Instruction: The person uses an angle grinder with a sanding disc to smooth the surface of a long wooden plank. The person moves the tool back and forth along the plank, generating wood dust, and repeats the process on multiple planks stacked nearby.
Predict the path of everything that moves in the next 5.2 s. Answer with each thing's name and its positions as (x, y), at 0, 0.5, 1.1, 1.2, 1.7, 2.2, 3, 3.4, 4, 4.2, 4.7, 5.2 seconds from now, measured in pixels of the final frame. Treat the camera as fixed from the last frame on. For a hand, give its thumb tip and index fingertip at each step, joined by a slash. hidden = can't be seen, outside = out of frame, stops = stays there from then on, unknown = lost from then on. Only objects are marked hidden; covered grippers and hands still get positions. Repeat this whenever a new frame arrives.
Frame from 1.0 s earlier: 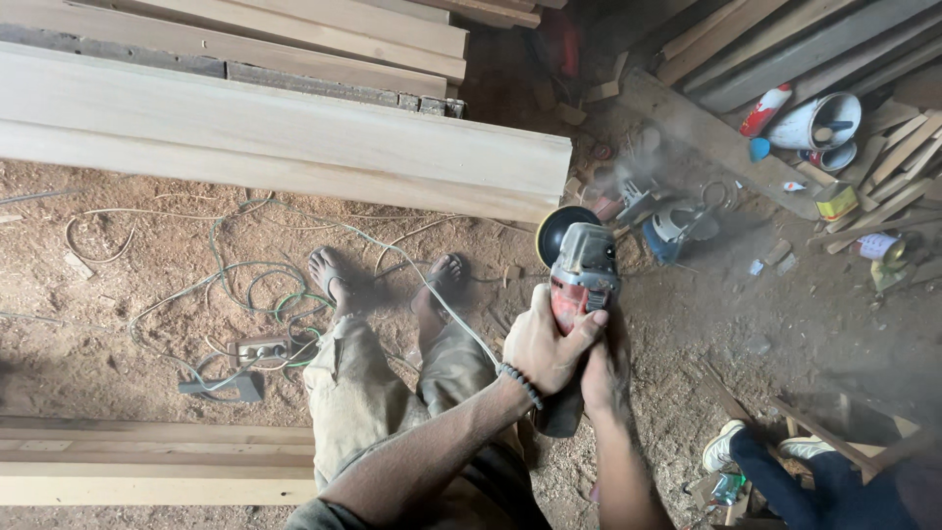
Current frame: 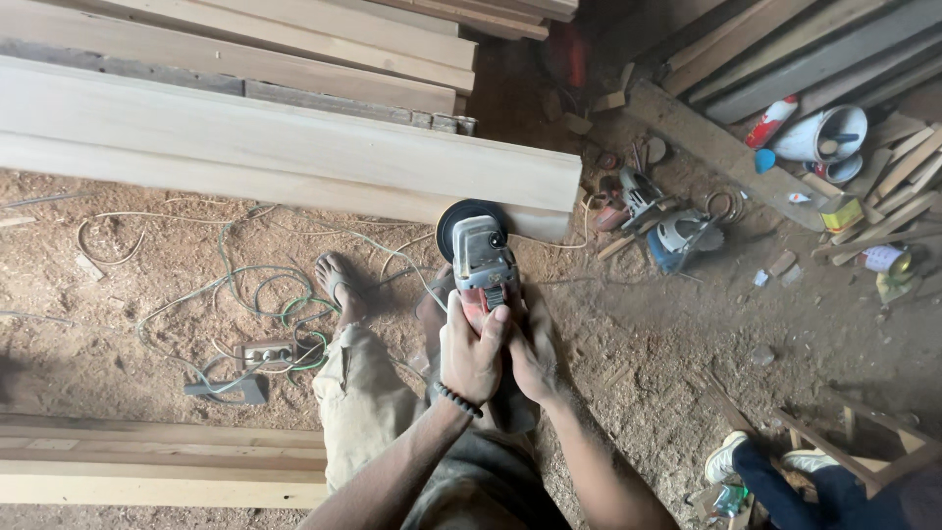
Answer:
red and grey angle grinder with sanding disc: (487, 297) (349, 265) (126, 237) (91, 232) outside outside outside outside outside outside outside outside
left hand: (505, 313)/(480, 313) (350, 275)/(343, 286) (106, 242)/(131, 259) (71, 236)/(101, 254) outside outside outside outside outside outside outside outside
right hand: (508, 316)/(506, 305) (377, 274)/(381, 269) (146, 237)/(165, 237) (104, 231)/(131, 230) outside outside outside outside outside outside outside outside

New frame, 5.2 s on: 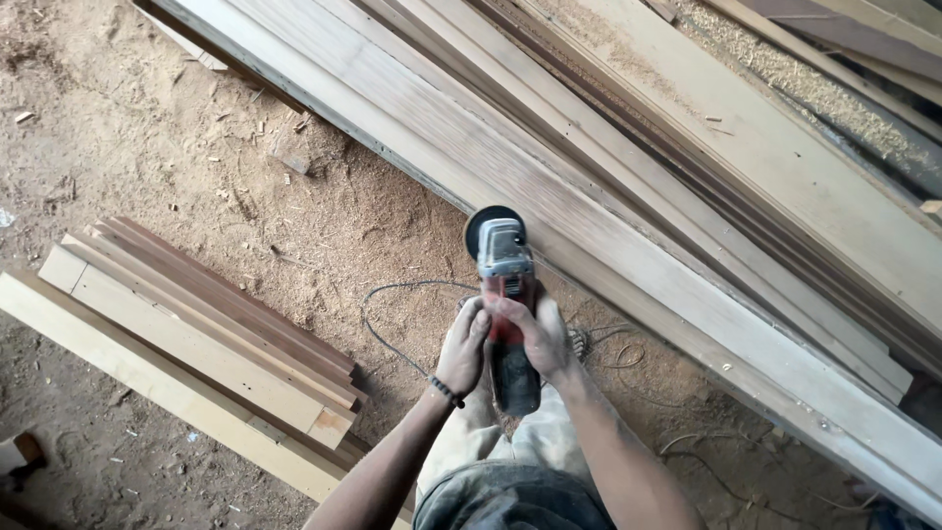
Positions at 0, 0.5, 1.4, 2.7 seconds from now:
red and grey angle grinder with sanding disc: (506, 296) (496, 282) (628, 371) (793, 487)
left hand: (488, 316)/(499, 310) (511, 284)/(491, 291) (648, 384)/(614, 383) (836, 516)/(778, 492)
right hand: (484, 302)/(492, 287) (503, 279)/(494, 280) (644, 380)/(626, 371) (802, 503)/(786, 481)

